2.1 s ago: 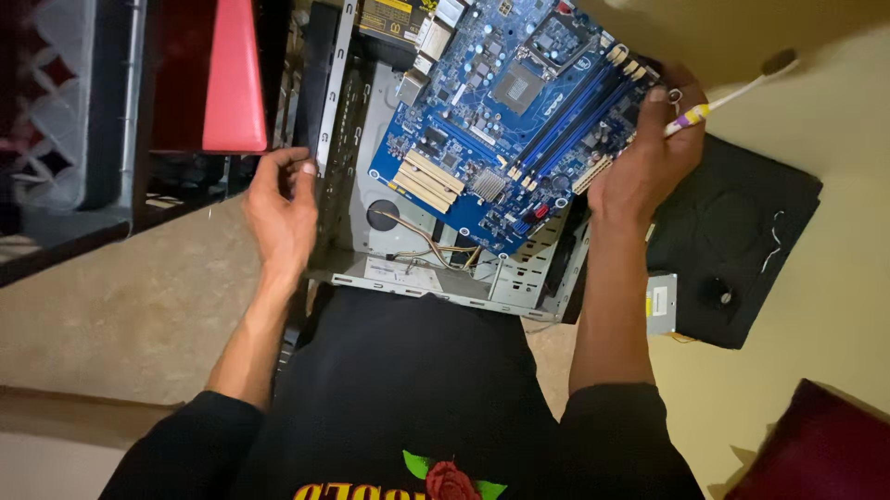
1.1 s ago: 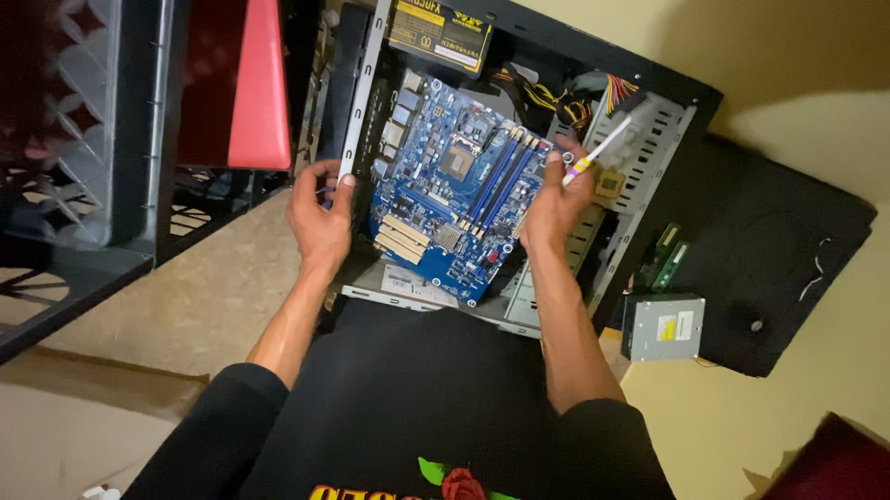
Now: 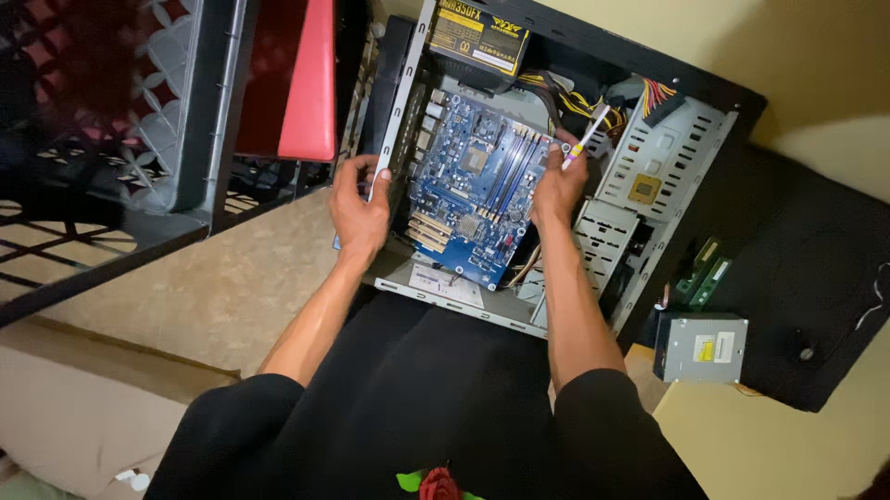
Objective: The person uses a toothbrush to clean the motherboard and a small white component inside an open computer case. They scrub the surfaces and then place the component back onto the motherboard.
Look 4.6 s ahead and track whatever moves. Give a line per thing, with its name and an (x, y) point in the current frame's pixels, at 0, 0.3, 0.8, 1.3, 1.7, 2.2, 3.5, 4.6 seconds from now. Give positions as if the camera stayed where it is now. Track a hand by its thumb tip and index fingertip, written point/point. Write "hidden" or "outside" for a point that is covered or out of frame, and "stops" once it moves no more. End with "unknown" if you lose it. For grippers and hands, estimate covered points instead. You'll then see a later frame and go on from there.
white, yellow and purple toothbrush: (585, 137) (577, 132) (538, 134) (502, 126) (477, 131) (476, 151) (466, 135) (411, 159)
right hand: (555, 147)/(559, 131) (552, 145)/(561, 131) (534, 154)/(544, 137) (500, 141)/(513, 113) (473, 154)/(485, 140) (470, 160)/(475, 156) (466, 149)/(471, 146) (407, 184)/(416, 167)

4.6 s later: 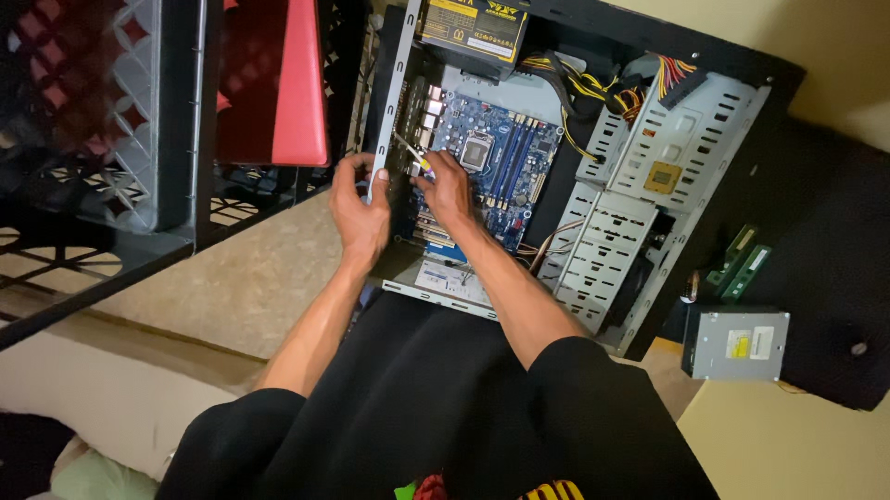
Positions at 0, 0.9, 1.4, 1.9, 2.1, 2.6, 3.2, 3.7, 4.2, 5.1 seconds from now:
white, yellow and purple toothbrush: (414, 154) (434, 150) (450, 104) (443, 105) (438, 108) (436, 142) (420, 157) (417, 155) (421, 155) (448, 118)
right hand: (411, 180)/(420, 163) (429, 179)/(430, 160) (437, 126)/(438, 118) (424, 138)/(436, 111) (421, 142)/(440, 101) (423, 159)/(433, 143) (417, 180)/(422, 162) (413, 179)/(418, 164) (415, 169)/(418, 163) (432, 134)/(438, 128)

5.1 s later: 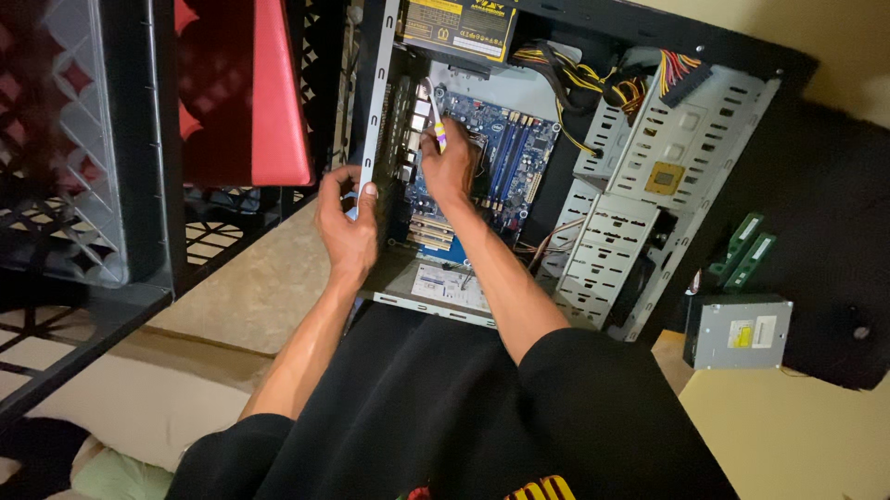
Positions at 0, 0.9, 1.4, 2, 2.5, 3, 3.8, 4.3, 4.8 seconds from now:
white, yellow and purple toothbrush: (437, 119) (510, 197) (588, 324) (656, 377) (755, 356) (701, 205) (681, 194) (678, 174) (684, 257)
small square CPU chip: (665, 178) (665, 178) (665, 178) (665, 178) (665, 178) (665, 178) (665, 178) (658, 187) (638, 244)
left hand: (368, 182)/(360, 172) (368, 184)/(358, 174) (424, 229)/(402, 204) (557, 340)/(570, 323) (494, 278)/(488, 261) (471, 212)/(465, 197) (459, 172)/(471, 164) (470, 151)/(480, 143) (460, 150)/(461, 124)
right hand: (421, 137)/(427, 130) (498, 215)/(495, 203) (565, 332)/(580, 310) (640, 394)/(640, 373) (731, 356)/(733, 342) (686, 223)/(706, 196) (658, 209)/(684, 182) (646, 195)/(683, 173) (646, 259)/(659, 251)

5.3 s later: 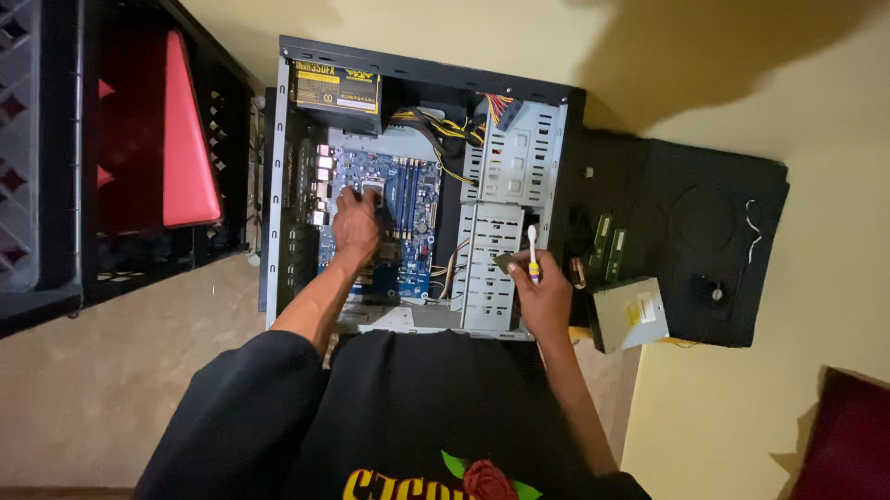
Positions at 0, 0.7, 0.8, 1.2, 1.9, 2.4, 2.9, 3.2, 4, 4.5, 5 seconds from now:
white, yellow and purple toothbrush: (533, 258) (539, 258) (540, 258) (536, 258) (534, 257) (537, 265) (481, 265) (467, 295) (490, 278) (487, 282) (512, 272)
small square CPU chip: (506, 261) (511, 262) (512, 262) (507, 261) (507, 261) (501, 261) (437, 253) (442, 255) (457, 257) stops
left hand: (370, 211)/(374, 199) (371, 204)/(375, 196) (374, 202)/(376, 197) (374, 208)/(377, 200) (381, 174)/(379, 172) (440, 201)/(434, 189) (419, 214)/(461, 219) (415, 213)/(465, 215) (436, 236)/(475, 231) (434, 239)/(471, 235) (443, 251)/(467, 234)
right hand: (508, 270)/(516, 260) (518, 267)/(525, 260) (516, 268)/(524, 259) (513, 269)/(520, 259) (513, 267)/(519, 258) (513, 264)/(515, 258) (488, 288)/(480, 252) (479, 307)/(460, 279) (502, 301)/(496, 271) (497, 305)/(488, 275) (515, 296)/(515, 260)

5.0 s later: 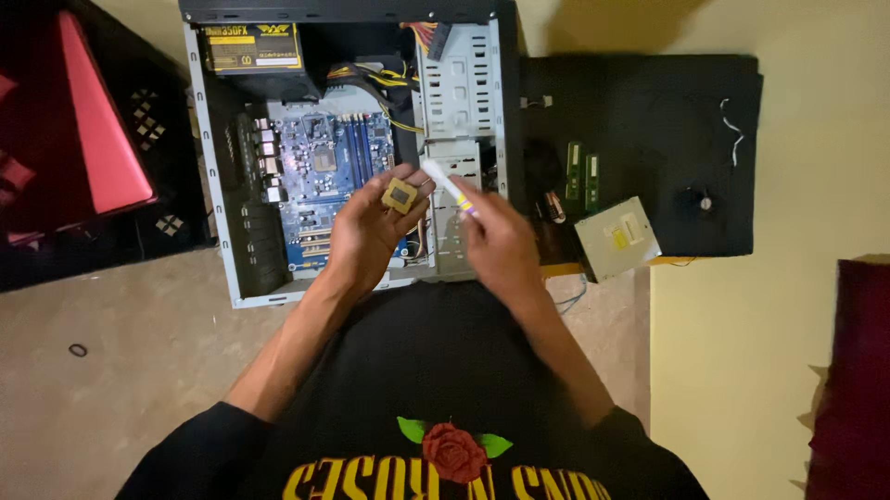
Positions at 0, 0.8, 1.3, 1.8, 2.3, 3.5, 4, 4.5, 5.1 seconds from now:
white, yellow and purple toothbrush: (455, 193) (440, 198) (430, 207) (423, 213) (423, 213) (429, 213) (427, 210) (430, 212) (434, 205)
left hand: (378, 185)/(406, 167) (399, 192)/(402, 166) (398, 197)/(411, 170) (397, 203)/(415, 172) (396, 203)/(413, 176) (377, 193)/(391, 171) (389, 199)/(410, 169) (381, 186)/(398, 163) (398, 200)/(416, 176)
right hand: (464, 218)/(453, 179) (455, 219)/(439, 184) (447, 228)/(428, 190) (436, 228)/(414, 194) (442, 229)/(414, 199) (447, 234)/(419, 201) (444, 230)/(418, 196) (446, 228)/(420, 193) (448, 226)/(424, 189)

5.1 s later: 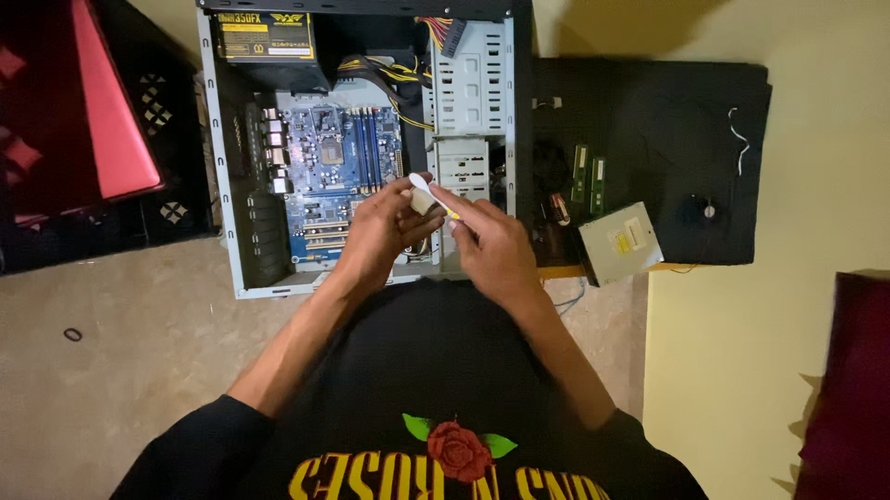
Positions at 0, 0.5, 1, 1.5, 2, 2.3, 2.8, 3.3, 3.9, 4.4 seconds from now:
small square CPU chip: (421, 200) (413, 188) (407, 184) (409, 190) (413, 190) (416, 196) (414, 193) (407, 188) (412, 193) (401, 189)
left hand: (407, 198)/(425, 174) (398, 187)/(421, 160) (389, 181)/(410, 160) (393, 185)/(417, 163) (394, 182)/(417, 164) (400, 186)/(422, 171) (398, 184)/(420, 170) (386, 187)/(409, 169) (398, 194)/(415, 170) (402, 200)/(403, 171)

